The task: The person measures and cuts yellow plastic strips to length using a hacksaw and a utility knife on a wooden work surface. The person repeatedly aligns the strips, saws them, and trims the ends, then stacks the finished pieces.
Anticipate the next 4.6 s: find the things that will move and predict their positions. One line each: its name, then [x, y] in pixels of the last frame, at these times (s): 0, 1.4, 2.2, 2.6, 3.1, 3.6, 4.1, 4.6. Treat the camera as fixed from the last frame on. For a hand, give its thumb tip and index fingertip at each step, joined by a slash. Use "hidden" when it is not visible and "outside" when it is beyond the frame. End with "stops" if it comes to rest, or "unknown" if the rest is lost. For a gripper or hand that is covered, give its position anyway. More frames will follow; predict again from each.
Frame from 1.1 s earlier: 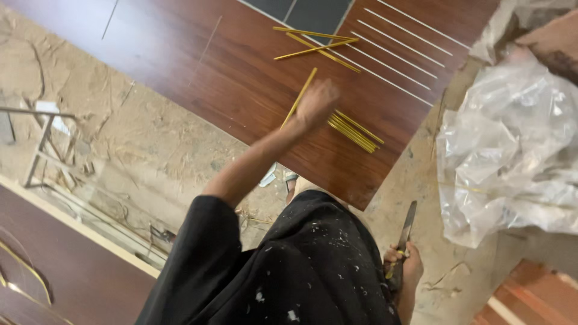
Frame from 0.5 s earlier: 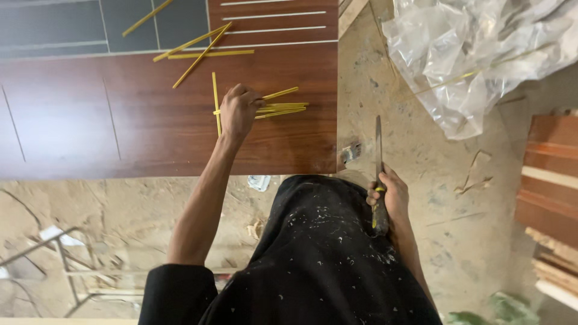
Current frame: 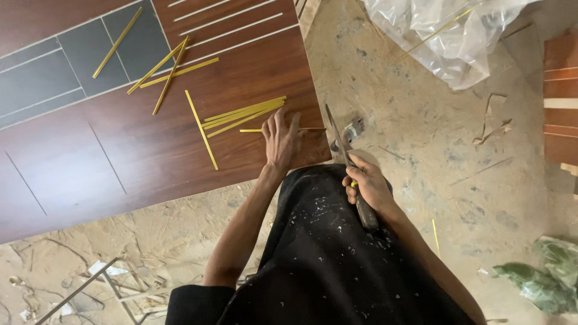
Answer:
metal file with black and yellow handle: [350, 168] [350, 177] [386, 147] [374, 154] [353, 184] [349, 171] [391, 136] [391, 146]
yellow plastic strip: [282, 130] [290, 150] [267, 126] [268, 130] [283, 137] [286, 143] [274, 151] [257, 150]
left hand: [305, 132]/[300, 119] [322, 145]/[328, 132] [223, 133]/[221, 127] [278, 133]/[271, 123] [323, 133]/[322, 124] [325, 138]/[327, 131] [290, 126]/[291, 120] [211, 139]/[201, 141]
right hand: [349, 168]/[345, 150] [344, 163]/[338, 152] [388, 143]/[383, 133] [376, 154]/[371, 140] [352, 186]/[349, 166] [345, 165]/[342, 154] [390, 133]/[387, 132] [389, 136]/[389, 135]

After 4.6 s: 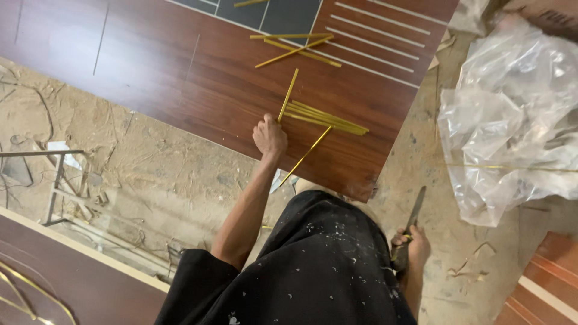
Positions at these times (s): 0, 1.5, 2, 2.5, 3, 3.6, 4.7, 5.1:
yellow plastic strip: [305, 156] [290, 105] [287, 106] [284, 106] [285, 104] [283, 102] [282, 105] [297, 101]
left hand: [278, 121]/[269, 117] [279, 122]/[280, 120] [282, 107]/[284, 100] [282, 113]/[278, 108] [276, 129]/[274, 128] [276, 123]/[275, 124] [294, 89]/[295, 74] [317, 101]/[325, 96]
right hand: [413, 221]/[414, 220] [420, 227]/[420, 216] [415, 228]/[415, 216] [419, 234]/[419, 221] [414, 229]/[413, 218] [413, 231]/[413, 225] stops

